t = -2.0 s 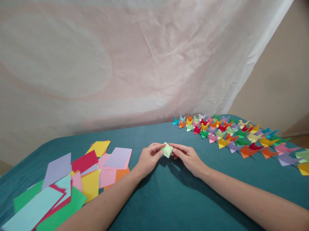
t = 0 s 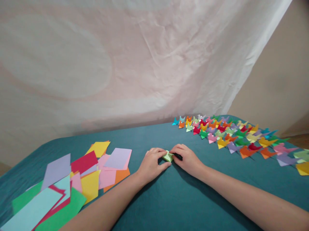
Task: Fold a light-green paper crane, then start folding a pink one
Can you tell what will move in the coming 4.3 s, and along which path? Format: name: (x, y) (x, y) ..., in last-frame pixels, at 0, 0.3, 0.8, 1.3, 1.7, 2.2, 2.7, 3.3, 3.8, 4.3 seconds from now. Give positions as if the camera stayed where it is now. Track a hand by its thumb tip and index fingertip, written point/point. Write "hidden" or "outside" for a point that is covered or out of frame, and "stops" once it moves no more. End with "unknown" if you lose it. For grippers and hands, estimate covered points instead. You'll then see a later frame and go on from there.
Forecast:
left hand: (170, 164)/(171, 155) (170, 163)/(171, 155) (169, 159)/(170, 153) (166, 158)/(170, 154) (168, 157)/(170, 154) (169, 155)/(170, 153) (167, 155)/(170, 152) stops
right hand: (174, 156)/(170, 157) (174, 156)/(170, 157) (173, 155)/(170, 156) (176, 150)/(172, 150) (174, 154)/(172, 156) (172, 154)/(170, 156) stops

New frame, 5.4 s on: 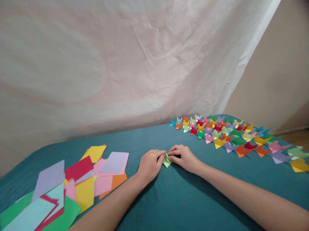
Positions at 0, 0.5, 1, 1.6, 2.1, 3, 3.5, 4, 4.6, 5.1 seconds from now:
left hand: (164, 155)/(168, 153) (168, 158)/(168, 152) (166, 156)/(169, 153) (166, 155)/(170, 155) (166, 155)/(169, 155) (168, 160)/(170, 155) (168, 160)/(170, 156) (168, 161)/(170, 157) (168, 161)/(169, 159) (166, 162)/(169, 160)

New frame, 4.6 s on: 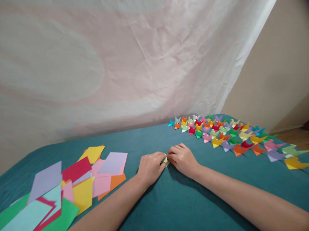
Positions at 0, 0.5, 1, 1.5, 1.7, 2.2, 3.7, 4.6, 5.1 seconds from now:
left hand: (167, 161)/(168, 159) (165, 162)/(167, 160) (166, 161)/(167, 161) (167, 162)/(167, 161) (167, 165)/(169, 161) (167, 167)/(169, 162) (168, 174)/(170, 161) stops
right hand: (168, 158)/(168, 159) (171, 157)/(168, 158) (172, 158)/(169, 160) (174, 160)/(169, 160) (174, 160)/(169, 160) (174, 159)/(170, 163) (171, 164)/(170, 163) (169, 168)/(169, 168) (174, 159)/(169, 164)

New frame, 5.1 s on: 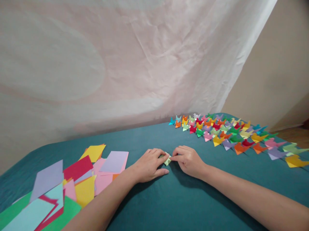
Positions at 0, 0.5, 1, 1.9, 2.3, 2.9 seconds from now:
left hand: (170, 173)/(172, 159) (170, 174)/(172, 158) (169, 171)/(170, 160) (161, 166)/(169, 162) stops
right hand: (176, 158)/(170, 162) (177, 155)/(170, 158) (175, 156)/(170, 159) (171, 162)/(170, 164) (170, 166)/(169, 168) (172, 158)/(170, 160)

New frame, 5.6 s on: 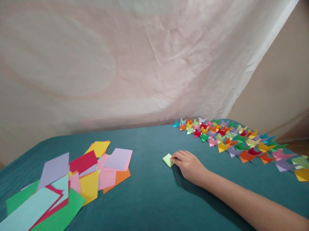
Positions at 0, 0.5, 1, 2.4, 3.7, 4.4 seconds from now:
right hand: (176, 162)/(171, 162) (176, 162)/(170, 161) (177, 162)/(173, 163) (174, 160)/(173, 162) (171, 156)/(170, 157) (172, 157)/(170, 157)

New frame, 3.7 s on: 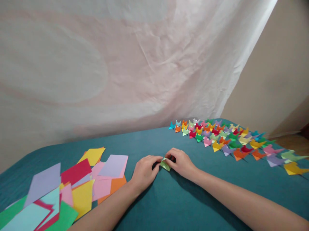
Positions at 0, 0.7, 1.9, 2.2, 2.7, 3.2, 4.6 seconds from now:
left hand: (158, 165)/(165, 160) (159, 165)/(163, 160) (164, 163)/(166, 159) (164, 163)/(166, 158) (164, 162)/(166, 158) (166, 160)/(167, 158) (163, 161)/(167, 159)

